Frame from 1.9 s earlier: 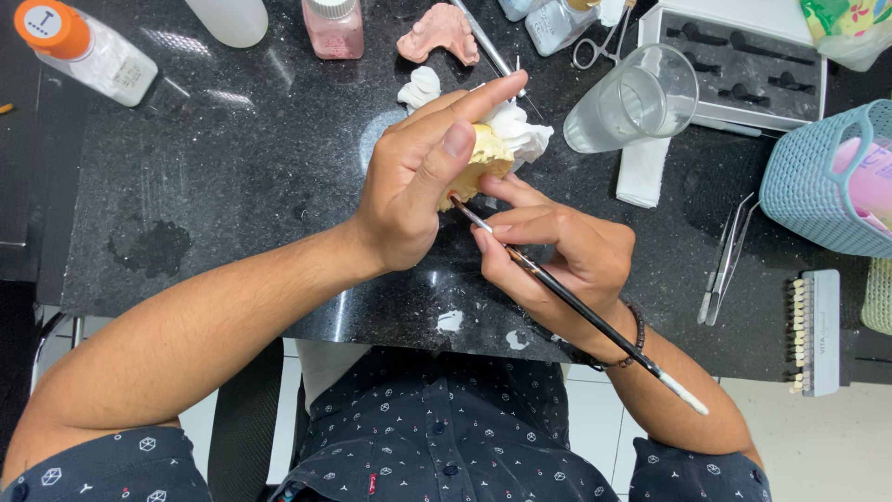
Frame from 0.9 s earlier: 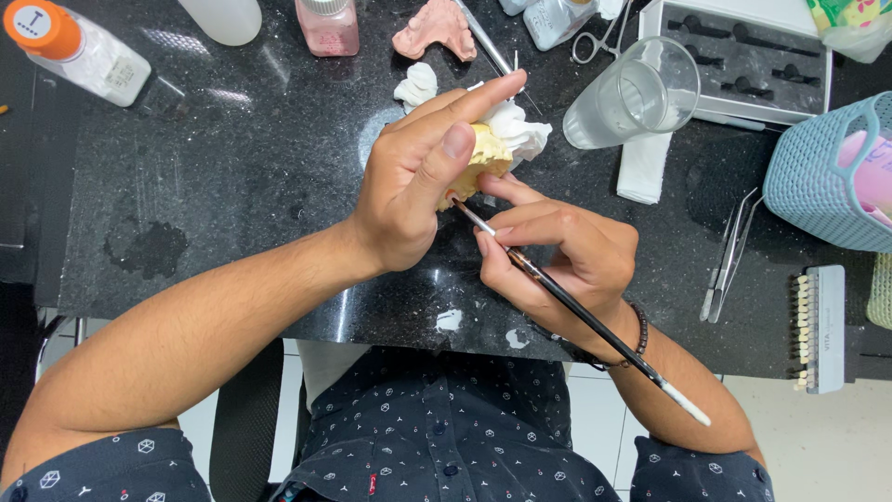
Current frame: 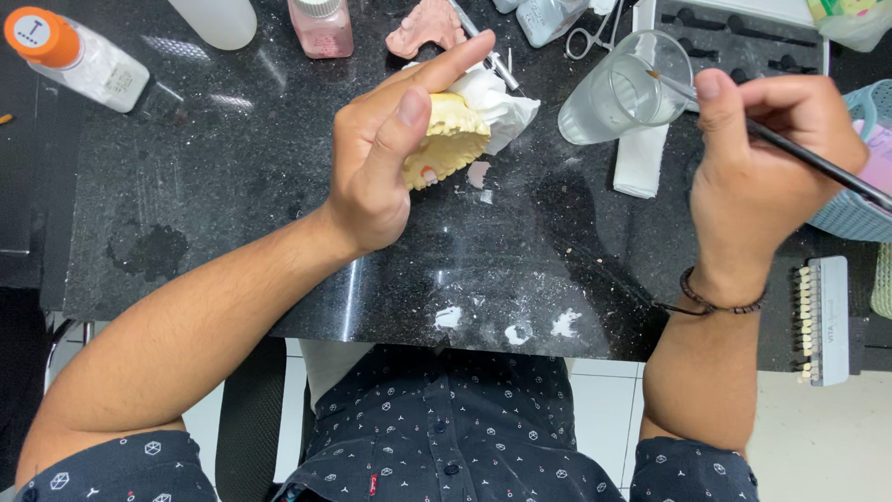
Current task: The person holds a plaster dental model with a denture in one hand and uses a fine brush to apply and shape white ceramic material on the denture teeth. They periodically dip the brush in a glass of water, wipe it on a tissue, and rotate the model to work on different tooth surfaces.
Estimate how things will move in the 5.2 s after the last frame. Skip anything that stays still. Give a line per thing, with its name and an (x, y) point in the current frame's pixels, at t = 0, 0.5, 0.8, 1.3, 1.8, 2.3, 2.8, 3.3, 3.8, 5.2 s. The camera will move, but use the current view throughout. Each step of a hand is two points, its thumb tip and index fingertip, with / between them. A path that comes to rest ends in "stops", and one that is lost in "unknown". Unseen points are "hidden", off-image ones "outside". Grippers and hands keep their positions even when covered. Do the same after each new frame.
yellow plaster dental model with white tissue: (447, 137) (442, 125) (444, 127) (447, 122) (481, 146) (488, 154) stops
fine black brush with white end: (780, 142) (832, 119) (777, 127) (824, 130) (645, 236) (630, 243) (651, 244) (649, 236) (645, 228) (643, 218)
left hand: (414, 101)/(472, 55) (405, 87)/(466, 44) (405, 88)/(468, 48) (418, 83)/(473, 41) (466, 137)/(505, 86) (476, 144)/(511, 92) (476, 145)/(516, 96) (472, 143)/(509, 97) stops
right hand: (716, 93)/(729, 109) (834, 69)/(818, 89) (697, 116)/(701, 114) (764, 133)/(776, 120) (529, 213)/(533, 200) (500, 198)/(506, 190) (480, 205)/(499, 195) (475, 199)/(492, 194) stops

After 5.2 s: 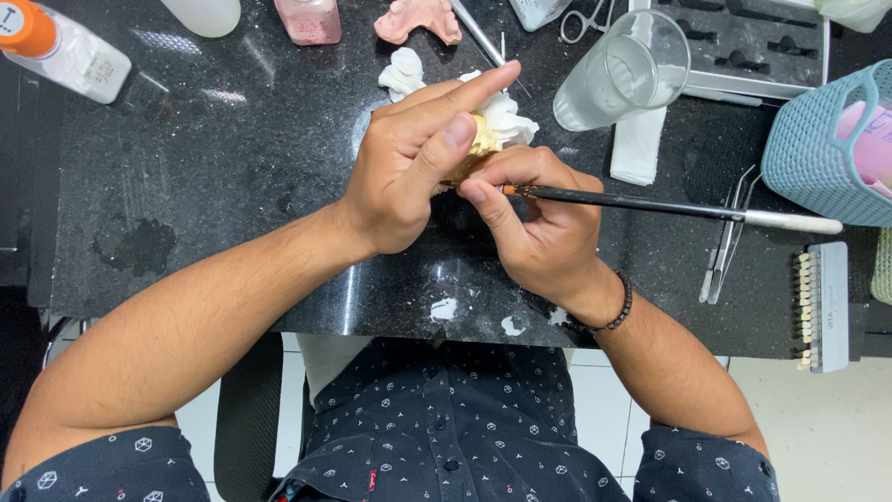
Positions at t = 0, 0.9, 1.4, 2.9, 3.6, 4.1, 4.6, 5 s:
yellow plaster dental model with white tissue: (482, 138) (482, 138) (482, 139) (474, 145) (453, 126) (452, 115) (468, 129) (478, 141)
fine black brush with white end: (644, 205) (643, 201) (643, 202) (748, 171) (862, 104) (795, 153) (662, 178) (671, 182)
left hand: (459, 127)/(499, 76) (460, 125)/(501, 74) (459, 124)/(504, 68) (456, 122)/(504, 74) (428, 85)/(481, 41) (429, 75)/(482, 22) (446, 107)/(493, 49) (457, 117)/(504, 68)
right hand: (468, 186)/(484, 181) (466, 185)/(481, 181) (467, 185)/(479, 180) (649, 127)/(655, 138) (860, 62)/(840, 74) (730, 124)/(733, 133) (503, 165)/(520, 162) (514, 172)/(530, 163)

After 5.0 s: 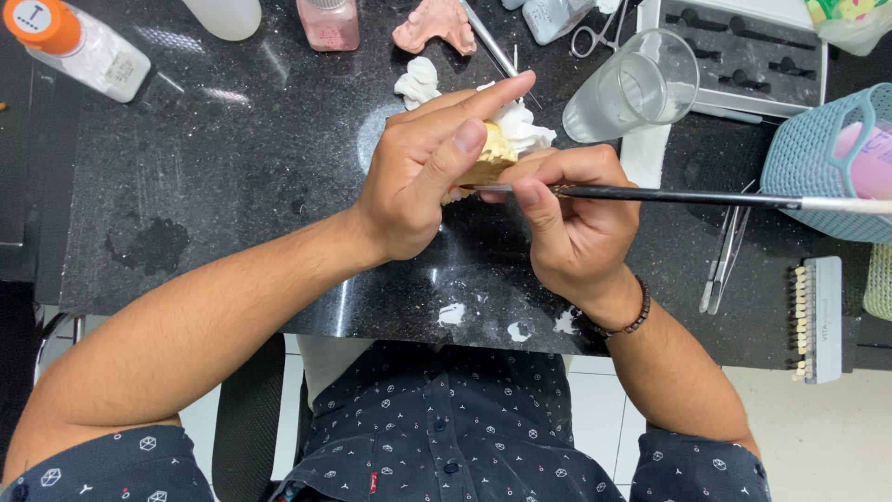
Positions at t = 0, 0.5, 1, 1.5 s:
right hand: (522, 183)/(538, 174) (510, 184)/(530, 176) (507, 182)/(523, 180) (506, 184)/(519, 181)

